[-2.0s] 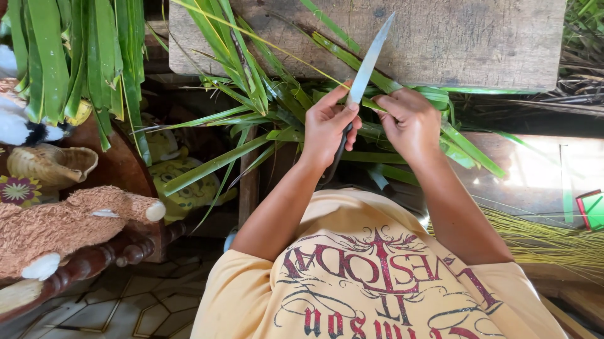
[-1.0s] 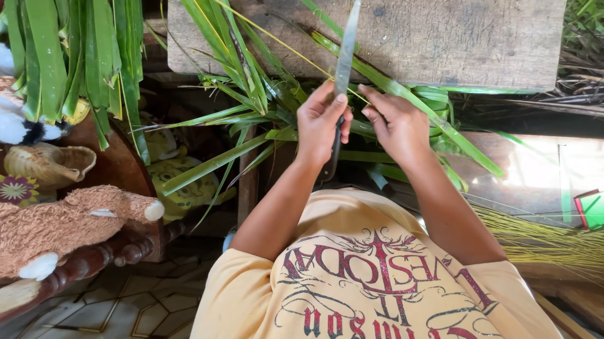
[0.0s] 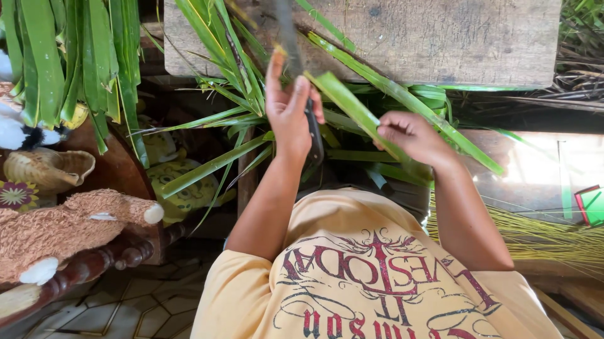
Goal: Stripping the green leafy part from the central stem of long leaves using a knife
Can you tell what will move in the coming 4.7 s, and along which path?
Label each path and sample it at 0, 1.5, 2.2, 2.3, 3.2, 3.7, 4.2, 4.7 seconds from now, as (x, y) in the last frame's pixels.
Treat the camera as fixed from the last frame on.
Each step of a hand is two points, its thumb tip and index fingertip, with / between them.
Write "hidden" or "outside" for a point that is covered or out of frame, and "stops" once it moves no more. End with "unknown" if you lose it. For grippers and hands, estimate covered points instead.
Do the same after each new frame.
black-handled knife: (297, 73) (372, 99) (319, 63) (318, 63) (377, 100) (329, 67) (355, 80) (346, 72)
long palm leaf with yellow midrib: (354, 108) (342, 55) (329, 83) (330, 83) (354, 69) (338, 83) (347, 90) (349, 96)
left hand: (303, 80)/(279, 54) (365, 118)/(361, 91) (323, 77)/(323, 70) (321, 76)/(322, 69) (370, 119)/(367, 92) (331, 87)/(323, 61) (353, 103)/(346, 74) (341, 96)/(338, 68)
right hand: (380, 131)/(374, 133) (380, 108)/(381, 124) (379, 131)/(375, 131) (377, 132)/(374, 133) (383, 109)/(382, 113) (375, 151)/(364, 116) (359, 100)/(359, 96) (367, 114)/(364, 112)

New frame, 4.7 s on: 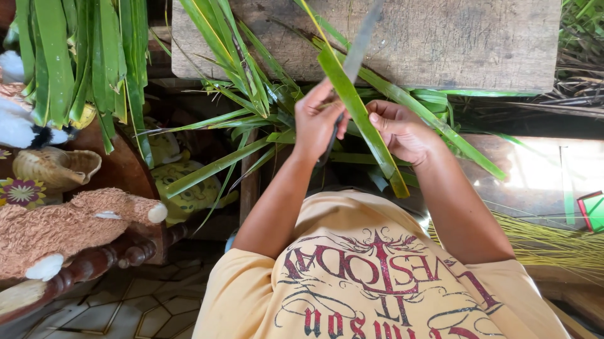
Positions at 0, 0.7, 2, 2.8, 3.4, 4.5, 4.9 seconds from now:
black-handled knife: (349, 75) (327, 73) (373, 110) (342, 80) (365, 92) (331, 72) (381, 113)
long palm leaf with yellow midrib: (351, 99) (317, 67) (342, 62) (332, 69) (339, 62) (328, 71) (351, 65)
left hand: (344, 99)/(341, 71) (329, 86)/(322, 58) (369, 128)/(369, 96) (342, 93)/(335, 70) (363, 107)/(358, 84) (333, 85)/(326, 62) (380, 126)/(375, 93)
right hand: (369, 117)/(366, 115) (368, 114)/(368, 111) (375, 109)/(371, 119) (371, 123)/(364, 130) (373, 110)/(362, 112) (383, 122)/(377, 121) (393, 110)/(385, 118)

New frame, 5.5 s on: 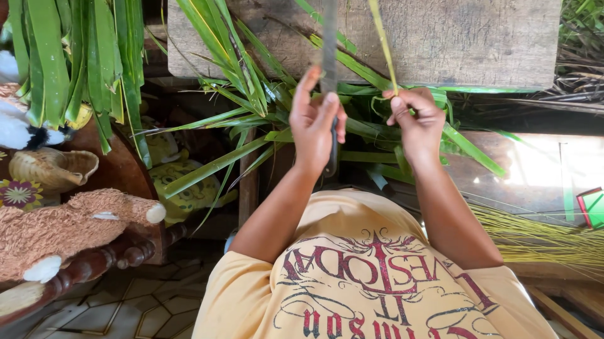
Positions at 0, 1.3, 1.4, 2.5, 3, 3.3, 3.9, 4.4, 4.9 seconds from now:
black-handled knife: (329, 80) (329, 84) (331, 83) (341, 76) (342, 91) (367, 109) (331, 86) (358, 96) (351, 93)
long palm leaf with yellow midrib: (389, 61) (358, 107) (358, 104) (367, 107) (386, 107) (390, 112) (386, 118) (387, 115) (383, 119)
left hand: (333, 97)/(317, 68) (332, 100)/(331, 88) (333, 100)/(328, 79) (335, 99)/(331, 73) (343, 107)/(329, 68) (364, 124)/(362, 95) (334, 101)/(321, 73) (355, 112)/(352, 87) (349, 108)/(347, 86)
right hand: (396, 97)/(388, 92) (364, 116)/(360, 105) (364, 113)/(360, 110) (369, 111)/(362, 109) (381, 107)/(377, 105) (378, 105)/(374, 112) (375, 114)/(371, 113) (374, 114)/(371, 108) (388, 119)/(380, 121)

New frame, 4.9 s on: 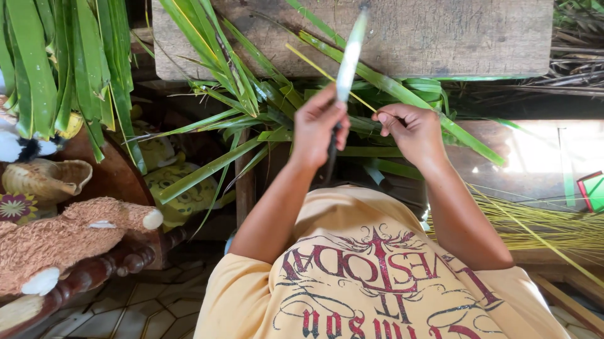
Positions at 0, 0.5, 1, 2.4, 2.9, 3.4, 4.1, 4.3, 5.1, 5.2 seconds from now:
black-handled knife: (343, 89) (387, 114) (365, 86) (447, 166) (423, 151) (330, 117) (230, 107) (247, 102) (331, 93) (336, 93)
long palm leaf with yellow midrib: (377, 113) (385, 108) (428, 142) hidden hidden hidden hidden hidden hidden hidden
long green palm leaf: hidden hidden hidden hidden hidden hidden (221, 53) (259, 48) (307, 34) (307, 38)
left hand: (342, 104)/(339, 82) (383, 130)/(384, 100) (377, 102)/(368, 75) (446, 181)/(444, 162) (426, 166)/(419, 147) (340, 128)/(326, 114) (239, 122)/(229, 107) (251, 117)/(248, 103) (331, 106)/(309, 78) (337, 107)/(323, 81)
right hand: (382, 113)/(375, 115) (391, 115)/(384, 116) (429, 142)/(421, 142) (475, 200)/(469, 202) (456, 185)/(456, 173) (358, 136)/(353, 119) (240, 98)/(245, 78) (282, 88)/(274, 71) (350, 87)/(348, 83) (348, 86)/(344, 90)

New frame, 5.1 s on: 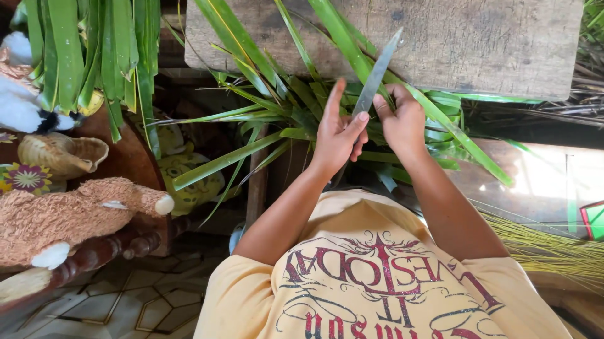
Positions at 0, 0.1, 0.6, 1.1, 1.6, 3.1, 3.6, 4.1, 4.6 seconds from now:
black-handled knife: (364, 102) (368, 102) (367, 105) (367, 96) (336, 75) (331, 84) (347, 92) (339, 85) (312, 66)
long green palm leaf: (344, 42) (344, 45) (350, 51) (345, 49) (335, 73) (343, 83) (350, 82) (339, 76) (327, 69)
left hand: (364, 115)/(342, 84) (368, 116)/(355, 89) (359, 118)/(361, 95) (361, 110)/(358, 87) (334, 98)/(325, 77) (333, 98)/(323, 76) (351, 104)/(338, 81) (342, 99)/(331, 78) (318, 88)/(303, 66)
right hand: (380, 97)/(378, 94) (378, 96)/(374, 100) (378, 97)/(373, 110) (374, 102)/(368, 115) (369, 111)/(358, 106) (379, 115)/(378, 118) (363, 95)/(361, 95) (368, 92)/(356, 90) (369, 95)/(357, 89)

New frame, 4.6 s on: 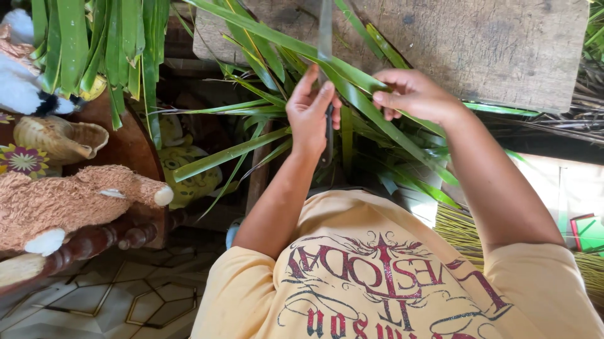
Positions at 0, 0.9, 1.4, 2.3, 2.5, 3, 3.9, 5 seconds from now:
black-handled knife: (325, 64) (343, 81) (315, 88) (310, 74) (362, 96) (363, 99) (351, 90) (339, 81)
long green palm leaf: (338, 68) (333, 67) (338, 80) (349, 89) (343, 79) (334, 63) (339, 68) (353, 75)
left hand: (329, 86)/(316, 64) (342, 101)/(334, 70) (321, 96)/(295, 72) (315, 88)/(301, 61) (362, 110)/(361, 87) (363, 113)/(356, 86) (352, 107)/(342, 81) (341, 98)/(320, 67)
right hand: (378, 96)/(367, 90) (345, 79)/(343, 77) (334, 78)/(336, 74) (377, 121)/(373, 119) (371, 116)/(368, 115) (372, 103)/(368, 91) (366, 100)/(365, 106) (374, 96)/(364, 79)

